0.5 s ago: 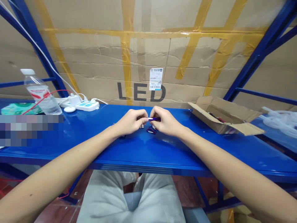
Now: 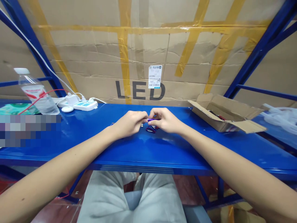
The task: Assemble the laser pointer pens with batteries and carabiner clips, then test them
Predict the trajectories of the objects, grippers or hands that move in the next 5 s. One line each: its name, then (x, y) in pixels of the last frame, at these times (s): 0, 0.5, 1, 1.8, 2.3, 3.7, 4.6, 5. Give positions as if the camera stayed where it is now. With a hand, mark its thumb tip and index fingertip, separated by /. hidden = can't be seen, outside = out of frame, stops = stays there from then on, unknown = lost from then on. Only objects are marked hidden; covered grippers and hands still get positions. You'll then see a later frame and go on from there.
blue laser pointer pen: (150, 120) (149, 121) (148, 122) (144, 117) (141, 108) (139, 113) stops
left hand: (145, 120)/(146, 123) (142, 122)/(147, 126) (145, 123)/(147, 126) (147, 119)/(148, 117) (141, 105)/(138, 103) (146, 113)/(145, 116) (148, 114)/(147, 116) (146, 113)/(146, 111)
right hand: (148, 123)/(152, 121) (152, 126)/(156, 123) (148, 124)/(154, 126) (147, 116)/(150, 121) (149, 111)/(149, 114) (148, 116)/(151, 118) (149, 114)/(152, 115) (153, 114)/(154, 116)

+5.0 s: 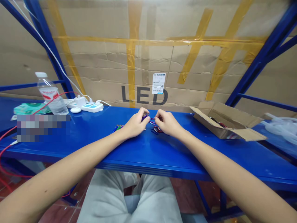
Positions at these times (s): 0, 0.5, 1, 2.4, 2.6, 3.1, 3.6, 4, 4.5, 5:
blue laser pointer pen: (145, 117) (151, 121) (151, 119) (152, 117) (154, 118) (155, 116) (156, 115) stops
left hand: (150, 117)/(150, 115) (151, 122)/(150, 122) (149, 121)/(149, 120) (145, 108)/(147, 110) (134, 98)/(145, 108) (131, 97)/(144, 106) stops

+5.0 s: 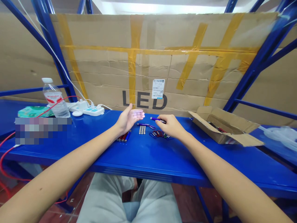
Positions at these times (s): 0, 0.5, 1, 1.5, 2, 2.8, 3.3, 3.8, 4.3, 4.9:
blue laser pointer pen: (156, 119) (156, 119) (156, 120) (158, 118) (157, 118) (158, 118) (157, 117) (149, 124) (148, 122) (145, 118)
left hand: (131, 102)/(144, 111) (132, 103)/(143, 111) (132, 103)/(143, 111) (132, 103)/(143, 111) (132, 103)/(143, 112) (133, 104)/(144, 113) (136, 105)/(144, 114) (148, 124)/(149, 123) (146, 123)/(148, 122) (143, 118)/(144, 120)
right hand: (157, 121)/(157, 126) (157, 121)/(157, 126) (157, 122)/(158, 127) (159, 120)/(161, 125) (159, 119)/(162, 125) (158, 119)/(163, 126) (157, 118)/(161, 125) (150, 125)/(150, 124) (155, 121)/(153, 123) (153, 119)/(151, 118)

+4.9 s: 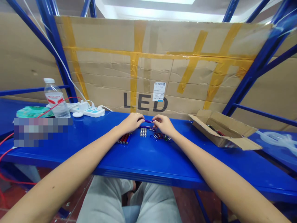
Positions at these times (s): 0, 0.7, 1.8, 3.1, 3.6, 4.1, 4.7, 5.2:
blue laser pointer pen: (147, 121) (147, 120) (141, 117) (149, 127) (148, 123) (144, 119) (144, 121) (149, 125)
pen end cap with carabiner clip: hidden (158, 120) (155, 129) hidden hidden hidden hidden hidden
left hand: (145, 121)/(146, 122) (145, 120)/(145, 121) (143, 109)/(146, 116) (154, 128)/(154, 132) (151, 125)/(153, 126) (148, 121)/(149, 121) (150, 122)/(150, 124) (153, 128)/(151, 131)
right hand: (154, 122)/(153, 121) (157, 120)/(159, 118) (156, 129)/(154, 130) (153, 126)/(154, 125) (159, 125)/(156, 126) (152, 129)/(152, 132) (157, 121)/(157, 122) (154, 124)/(154, 125)

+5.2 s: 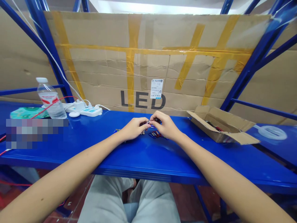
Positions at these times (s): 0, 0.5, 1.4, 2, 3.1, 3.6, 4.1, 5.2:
blue laser pointer pen: (146, 123) (144, 121) (145, 126) (148, 125) stops
right hand: (152, 121)/(151, 122) (156, 121)/(152, 117) (150, 125)/(150, 126) (150, 125)/(154, 128) (151, 127)/(156, 128) (151, 126)/(157, 128) (151, 128)/(156, 130) (151, 123)/(155, 128)

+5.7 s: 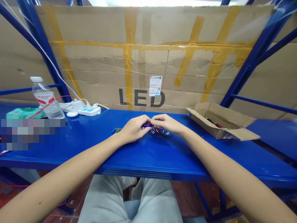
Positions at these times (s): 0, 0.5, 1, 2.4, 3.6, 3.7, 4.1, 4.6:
blue laser pointer pen: (147, 126) (146, 121) (148, 121) (154, 116) (155, 115) (155, 115) (156, 115) (157, 113)
left hand: (151, 127)/(152, 125) (147, 122)/(147, 115) (147, 117)/(149, 110) (132, 102)/(143, 109) stops
right hand: (150, 122)/(152, 127) (153, 122)/(153, 124) (152, 123)/(154, 124) (157, 117)/(157, 119) (157, 116)/(157, 119) (157, 116)/(157, 118) (158, 116)/(159, 118) (159, 114)/(160, 117)

